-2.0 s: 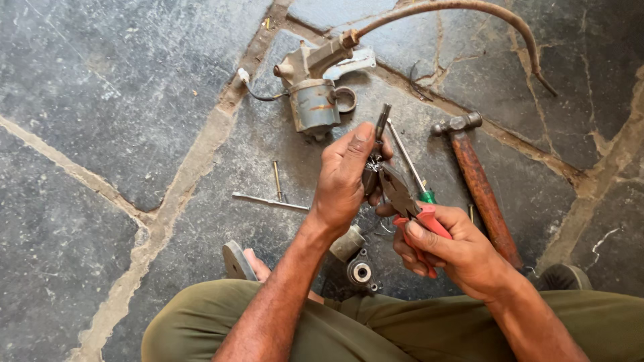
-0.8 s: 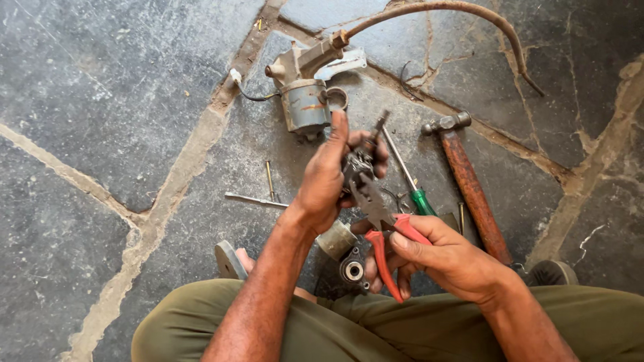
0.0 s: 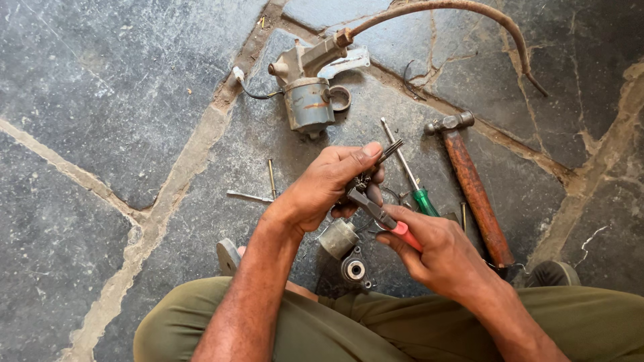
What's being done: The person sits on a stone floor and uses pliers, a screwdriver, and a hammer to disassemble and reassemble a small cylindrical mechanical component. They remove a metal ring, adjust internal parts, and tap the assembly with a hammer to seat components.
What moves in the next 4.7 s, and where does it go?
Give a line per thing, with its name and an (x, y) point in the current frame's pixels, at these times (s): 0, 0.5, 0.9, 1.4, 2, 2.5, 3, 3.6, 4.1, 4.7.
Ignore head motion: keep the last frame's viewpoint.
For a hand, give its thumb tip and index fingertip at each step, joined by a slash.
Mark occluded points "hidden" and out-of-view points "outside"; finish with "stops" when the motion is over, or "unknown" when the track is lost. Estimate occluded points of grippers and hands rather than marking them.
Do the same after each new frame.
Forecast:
red-handled pliers: (389, 222) (384, 217) (384, 214) (395, 214) (392, 222) (379, 227) (396, 198) (454, 161) (392, 196) (402, 186)
small motor armature with shaft and wire windings: (359, 183) (356, 183) (348, 157) (338, 158) (364, 174) (353, 185) (339, 148) (373, 140) (350, 119) (389, 138)
left hand: (371, 145)/(377, 179) (369, 144)/(373, 178) (353, 115)/(364, 147) (329, 113)/(350, 140) (372, 134)/(387, 166) (363, 135)/(374, 166) (329, 102)/(351, 127) (371, 148)/(376, 115) (326, 118)/(345, 94) (383, 153)/(395, 115)
right hand: (384, 241)/(383, 209) (400, 221)/(385, 190) (381, 226)/(376, 198) (398, 235)/(377, 230) (397, 238)/(375, 244) (390, 229)/(377, 198) (396, 212)/(387, 185) (477, 162)/(484, 129) (393, 212)/(378, 206) (395, 199)/(382, 201)

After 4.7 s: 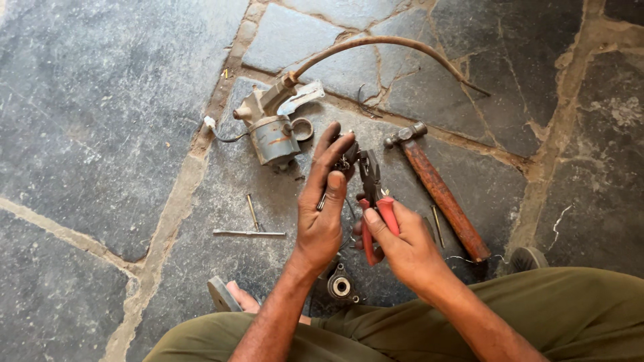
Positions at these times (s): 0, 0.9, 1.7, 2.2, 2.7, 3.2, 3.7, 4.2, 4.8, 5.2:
red-handled pliers: (374, 199) (385, 193) (388, 186) (379, 215) (397, 203) (404, 196) (557, 141) (370, 211) (377, 198) (380, 195)
small motor armature with shaft and wire windings: (344, 159) (347, 153) (338, 165) (329, 176) (322, 179) (323, 176) (306, 178) (307, 173) (312, 174) (322, 179)
left hand: (339, 174)/(348, 138) (342, 171)/(338, 132) (351, 174)/(339, 142) (305, 169)/(332, 157) (297, 168)/(326, 163) (317, 168)/(324, 138) (290, 164)/(305, 145) (295, 163)/(303, 139) (302, 152)/(307, 129) (316, 152)/(324, 133)
right hand: (369, 212)/(360, 216) (377, 206)/(380, 193) (397, 198)/(402, 162) (385, 229)/(356, 245) (402, 217)/(370, 223) (399, 206)/(400, 184) (573, 141)/(548, 146) (376, 218)/(380, 201) (384, 196)/(382, 159) (387, 194)/(388, 156)

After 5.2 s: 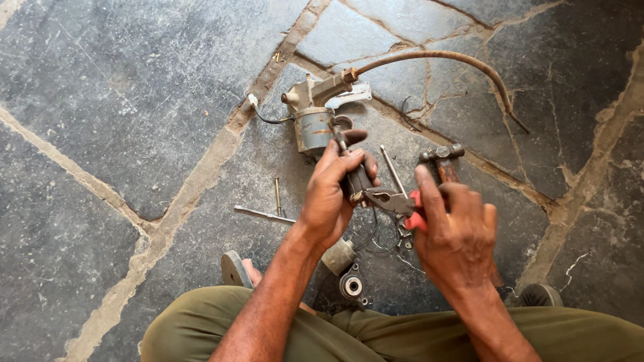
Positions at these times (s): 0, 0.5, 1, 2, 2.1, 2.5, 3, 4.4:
red-handled pliers: (406, 206) (392, 237) (392, 246) (390, 214) (391, 211) (388, 214) (431, 200) (414, 198)
small motor armature with shaft and wire windings: (354, 178) (355, 200) (355, 208) (346, 189) (349, 191) (353, 187) (359, 194) (354, 169)
left hand: (356, 150)/(365, 134) (377, 160)/(403, 166) (381, 171)/(408, 175) (344, 150)/(372, 154) (346, 154)/(372, 158) (356, 155)/(358, 155) (358, 167)/(374, 180) (332, 145)/(355, 153)
right hand: (411, 206)/(422, 169) (384, 251)/(382, 245) (387, 262)/(372, 264) (397, 223)/(402, 182) (397, 221)/(403, 179) (397, 220)/(400, 187) (422, 207)/(403, 224) (425, 212)/(424, 175)

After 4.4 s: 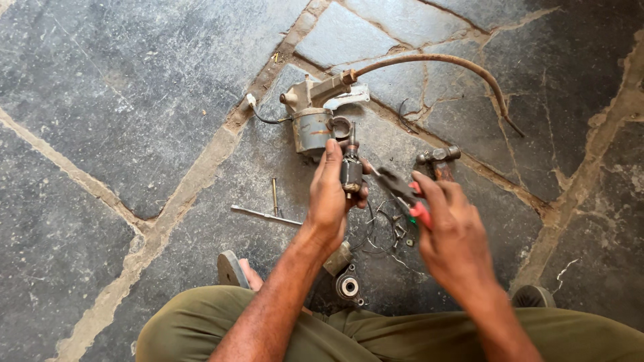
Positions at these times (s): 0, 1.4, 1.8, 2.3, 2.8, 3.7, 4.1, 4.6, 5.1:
red-handled pliers: (411, 199) (410, 199) (401, 203) (406, 200) (399, 212) (399, 204) (400, 207) (425, 195) (398, 206)
small motor armature with shaft and wire windings: (351, 170) (356, 176) (360, 172) (362, 172) (364, 177) (363, 171) (364, 174) (355, 176) (361, 173)
left hand: (330, 146)/(353, 154) (340, 144)/(365, 156) (347, 146)/(365, 153) (351, 149)/(363, 150) (364, 145)/(369, 164) (345, 142)/(369, 157) (353, 149)/(367, 161) (340, 143)/(363, 156) (346, 145)/(363, 155)
right hand: (422, 214)/(421, 177) (404, 209)/(405, 199) (404, 211)/(411, 168) (411, 209)/(416, 167) (397, 219)/(399, 198) (395, 215)/(403, 172) (405, 215)/(406, 187) (405, 201)/(393, 197) (396, 213)/(406, 170)

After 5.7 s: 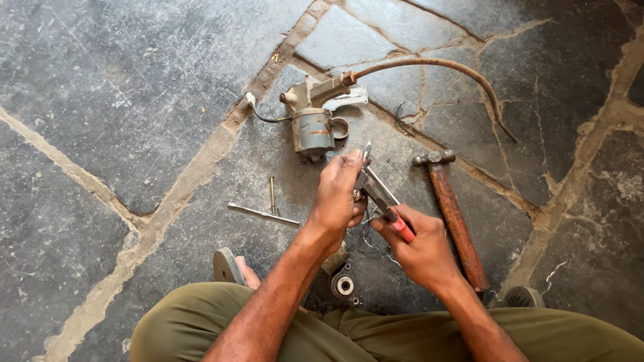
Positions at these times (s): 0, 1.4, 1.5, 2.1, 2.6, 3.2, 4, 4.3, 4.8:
red-handled pliers: (389, 212) (409, 201) (408, 200) (440, 202) (407, 196) (415, 186) (423, 212) (421, 224) (425, 224)
small motor armature with shaft and wire windings: (360, 179) (355, 159) (356, 159) (351, 173) (347, 167) (355, 156) (375, 191) (384, 207) (387, 224)
left hand: (354, 152)/(364, 167) (365, 150)/(357, 138) (367, 152)/(358, 140) (344, 144)/(369, 156) (325, 133)/(357, 150) (366, 166)/(363, 127) (389, 217)/(378, 169) (395, 234)/(388, 184) (392, 253)/(392, 196)
right hand: (378, 225)/(383, 224) (414, 200)/(422, 165) (416, 197)/(422, 164) (415, 205)/(404, 199) (394, 208)/(393, 196) (407, 192)/(419, 177) (426, 231)/(439, 207) (417, 245)/(433, 221) (413, 243)/(437, 226)

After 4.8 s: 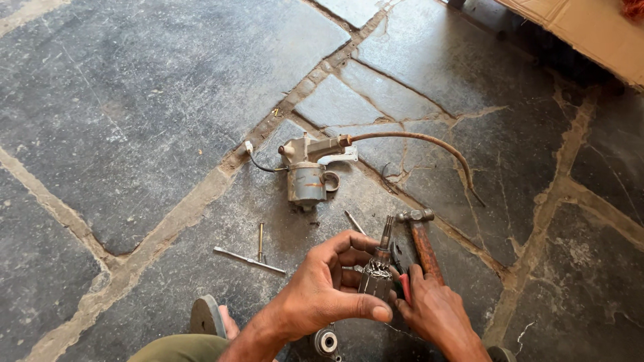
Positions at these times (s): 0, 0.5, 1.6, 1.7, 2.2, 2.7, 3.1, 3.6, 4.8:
red-handled pliers: (404, 278) (404, 280) (405, 278) (405, 279) (407, 281) (407, 280) (406, 280) (407, 279) (390, 252)
small motor armature with shaft and wire windings: (376, 279) (372, 269) (379, 274) (379, 275) (377, 279) (368, 276) (363, 270) (360, 267) (365, 266)
left hand: (381, 308)/(380, 251) (369, 293)/(384, 247) (367, 290)/(389, 250) (369, 295)/(390, 250) (375, 309)/(392, 254) (382, 311)/(390, 250) (384, 304)/(386, 248) (385, 298)/(385, 247) (352, 282)/(343, 245)
right hand: (393, 297)/(415, 281) (398, 303)/(414, 278) (402, 302)/(414, 277) (401, 303)/(415, 280) (399, 300)/(417, 275) (399, 302)/(417, 274) (401, 303)/(417, 270) (400, 303)/(417, 269) (370, 276)/(370, 254)

